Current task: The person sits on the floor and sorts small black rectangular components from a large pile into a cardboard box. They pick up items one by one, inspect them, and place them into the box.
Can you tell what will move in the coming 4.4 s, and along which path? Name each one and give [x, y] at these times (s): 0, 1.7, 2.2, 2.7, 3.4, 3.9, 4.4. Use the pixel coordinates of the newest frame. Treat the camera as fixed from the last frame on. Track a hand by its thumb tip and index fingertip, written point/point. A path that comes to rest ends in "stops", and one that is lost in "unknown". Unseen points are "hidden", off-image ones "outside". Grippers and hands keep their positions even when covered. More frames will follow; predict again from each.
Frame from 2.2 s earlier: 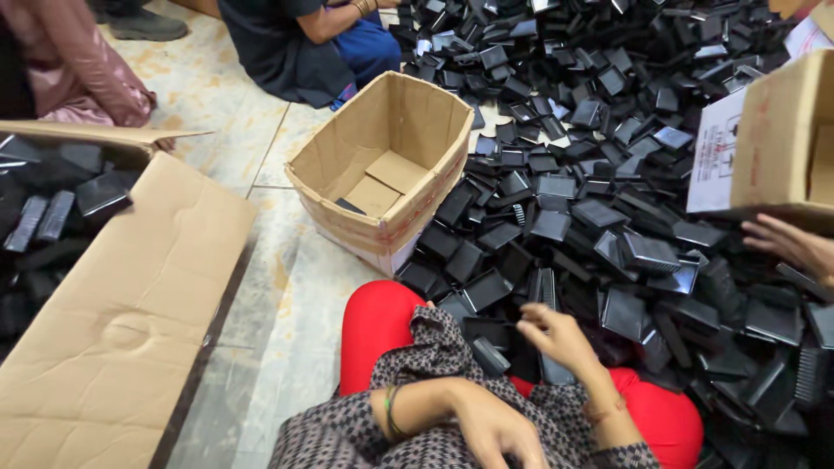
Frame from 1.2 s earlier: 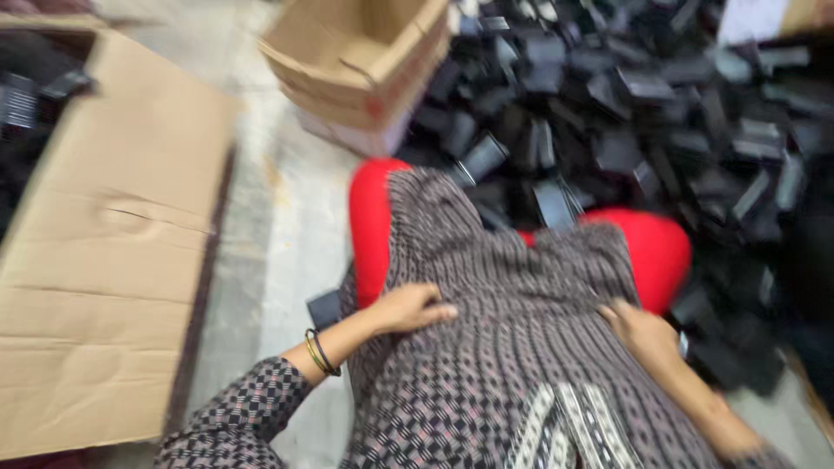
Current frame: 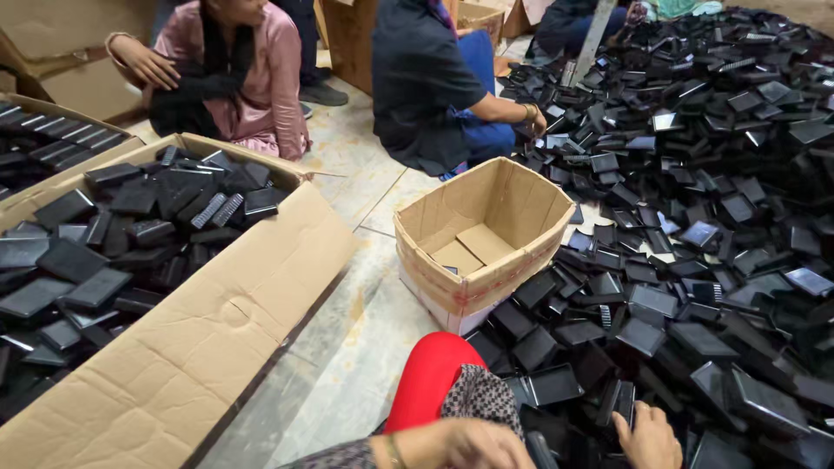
black plastic case: hidden hidden hidden hidden [522, 456] [500, 419] [537, 436]
right hand: [610, 410]/[636, 395] outside outside outside/[617, 460] [601, 457]/[605, 455] [694, 424]/[699, 425] [639, 432]/[645, 424]

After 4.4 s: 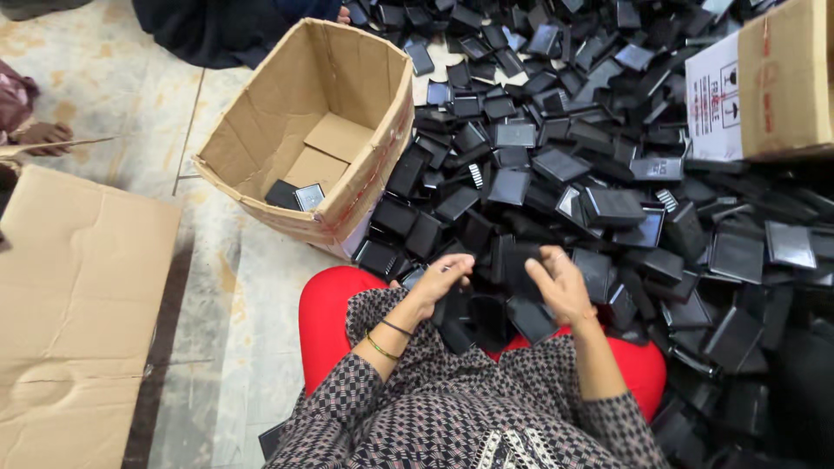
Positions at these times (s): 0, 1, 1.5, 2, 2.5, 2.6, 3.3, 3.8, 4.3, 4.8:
black plastic case: [450, 297] [451, 292] [459, 292] [393, 235] [321, 174] stops
black plastic case: hidden hidden hidden hidden [455, 352] [449, 339] [458, 328] [453, 279] [461, 277] [451, 284]
left hand: [470, 264]/[474, 268] [427, 247]/[456, 259] [451, 254]/[435, 273] [408, 186]/[360, 164] [459, 312]/[472, 298] [450, 303]/[457, 290] [447, 264]/[481, 290] [440, 244]/[459, 237] [472, 271]/[460, 239] [458, 279]/[442, 267]
right hand: [524, 262]/[528, 251] [450, 310]/[459, 278] [463, 311]/[467, 293] [486, 220]/[492, 212] [474, 312]/[471, 301] [481, 301]/[483, 292] [518, 273]/[517, 259] [477, 303]/[489, 269] [465, 313]/[471, 278] [464, 303]/[465, 283]

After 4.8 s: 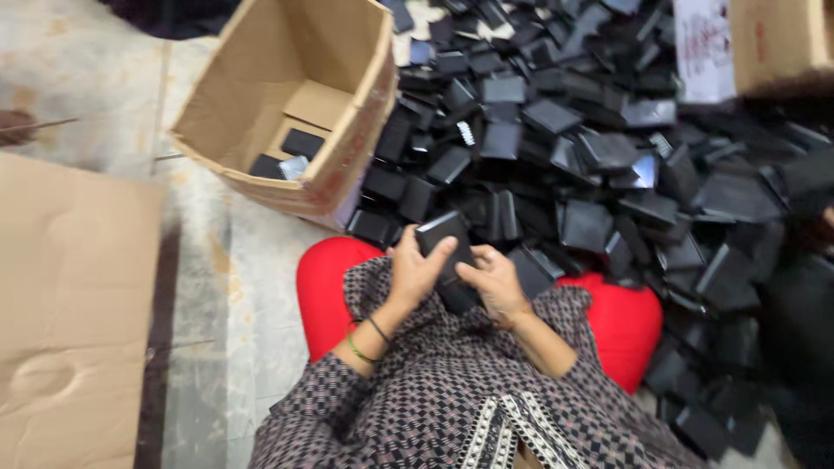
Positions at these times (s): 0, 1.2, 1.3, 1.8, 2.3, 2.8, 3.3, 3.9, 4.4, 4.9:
black plastic case: [446, 245] [286, 145] stops
black plastic case: hidden [415, 261] [416, 269] [459, 250] [445, 255] [441, 258] [278, 128] [315, 95] stops
black plastic case: hidden hidden hidden hidden hidden hidden hidden [462, 270] [404, 281] [474, 235]
left hand: [453, 239]/[435, 228] [412, 227]/[409, 226] [418, 227]/[425, 231] [448, 207]/[469, 214] [417, 211]/[448, 219] [428, 218]/[418, 235] [350, 129]/[303, 115] [474, 277]/[467, 235] [411, 240]/[409, 244] [476, 216]/[478, 217]
right hand: [459, 262]/[460, 243] [490, 153]/[491, 128] [485, 188]/[491, 164] [484, 241]/[491, 214] [448, 270]/[450, 241] [444, 277]/[449, 256] [453, 174]/[436, 147] [481, 251]/[476, 234] [485, 192]/[492, 184] [484, 252]/[486, 228]

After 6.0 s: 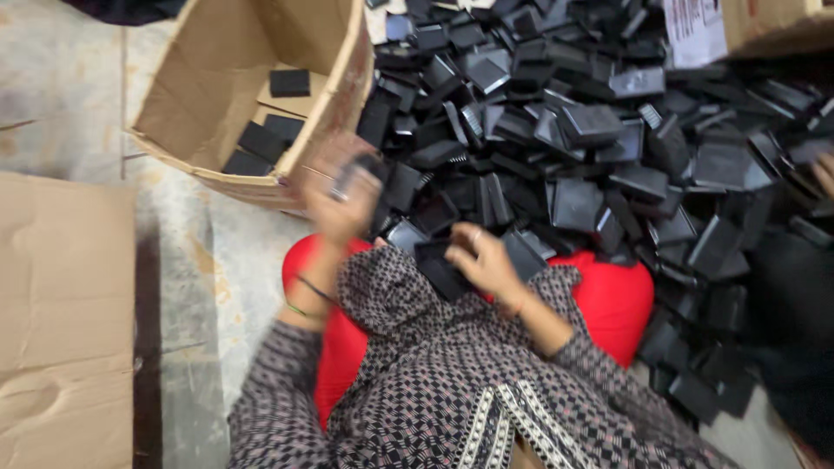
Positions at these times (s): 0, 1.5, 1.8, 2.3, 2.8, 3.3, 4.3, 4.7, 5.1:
black plastic case: hidden [427, 271] [464, 232] [437, 224] [438, 222] [211, 70] [285, 144] stops
black plastic case: hidden hidden hidden hidden hidden hidden [413, 263] [481, 218] [415, 226]
left hand: [363, 177]/[355, 155] [411, 222]/[435, 236] [468, 210]/[471, 199] [413, 197]/[427, 184] [441, 217]/[431, 183] [267, 78]/[165, 57] [398, 223]/[409, 226] [462, 191]/[467, 176] [372, 188]/[410, 183]
right hand: [455, 247]/[459, 230] [493, 210]/[493, 196] [480, 276]/[490, 239] [439, 255]/[444, 221] [456, 234]/[447, 224] [492, 170]/[500, 150] [449, 189]/[448, 174] [475, 242]/[486, 210] [423, 263]/[428, 225]

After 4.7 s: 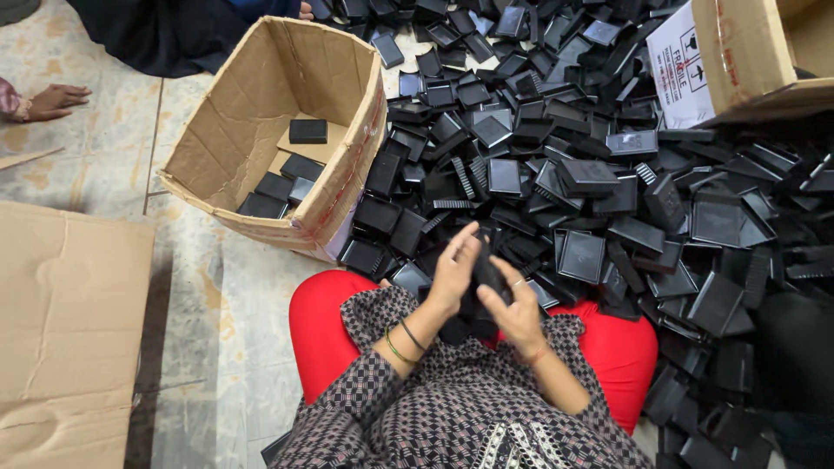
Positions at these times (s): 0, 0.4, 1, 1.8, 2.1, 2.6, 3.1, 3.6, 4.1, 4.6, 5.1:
black plastic case: [485, 267] [420, 272] [302, 139] hidden hidden hidden hidden hidden hidden hidden hidden
black plastic case: hidden hidden hidden [489, 254] [460, 280] [440, 264] [431, 299] [277, 148] [310, 145] stops
black plastic case: hidden hidden hidden hidden hidden hidden hidden [480, 220] [435, 300] [437, 312] [473, 257]
left hand: [466, 240]/[472, 226] [380, 233]/[416, 229] [321, 150]/[282, 152] [482, 267]/[456, 228] [448, 245]/[452, 231] [414, 235]/[440, 234] [431, 265]/[407, 268] [407, 228]/[382, 205] [436, 280]/[415, 247] [448, 268]/[454, 274] [455, 240]/[464, 242]
right hand: [478, 290]/[489, 259] [426, 310]/[432, 271] [478, 275]/[485, 255] [508, 268]/[516, 258] [459, 294]/[467, 269] [443, 278]/[450, 248] [443, 314]/[442, 293] [491, 215]/[497, 215] [471, 293]/[469, 293] [524, 240]/[528, 232] [472, 286]/[488, 248]

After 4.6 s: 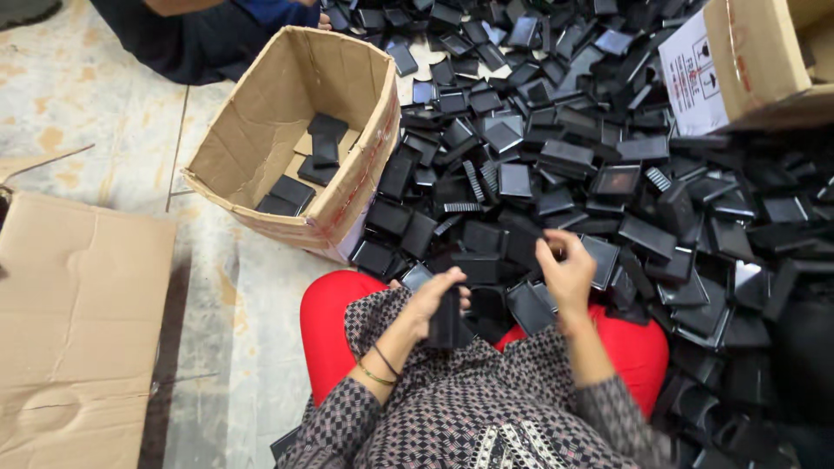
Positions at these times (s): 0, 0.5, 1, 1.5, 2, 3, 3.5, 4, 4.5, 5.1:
black plastic case: [444, 317] [482, 263] [454, 268] [469, 258] [342, 149] [316, 153] stops
black plastic case: hidden hidden hidden hidden hidden [561, 227] [475, 283] [433, 369] [433, 308] [455, 270]
black plastic case lid: hidden hidden hidden hidden hidden hidden hidden hidden [586, 184] [470, 273]
left hand: [457, 272]/[462, 278] [463, 245]/[473, 247] [467, 257]/[453, 235] [471, 281]/[466, 265] [359, 182]/[338, 176] [480, 282]/[473, 264] [472, 262]/[461, 235] [402, 333]/[451, 306] [422, 264]/[435, 273] [433, 233]/[467, 245]
right hand: [533, 246]/[538, 239] [480, 291]/[497, 254] [465, 300]/[467, 268] [490, 275]/[484, 260] [500, 236]/[516, 204] [563, 226]/[571, 212] [512, 267]/[502, 261] [551, 275]/[583, 261] [554, 207]/[595, 192] [473, 289]/[484, 267]

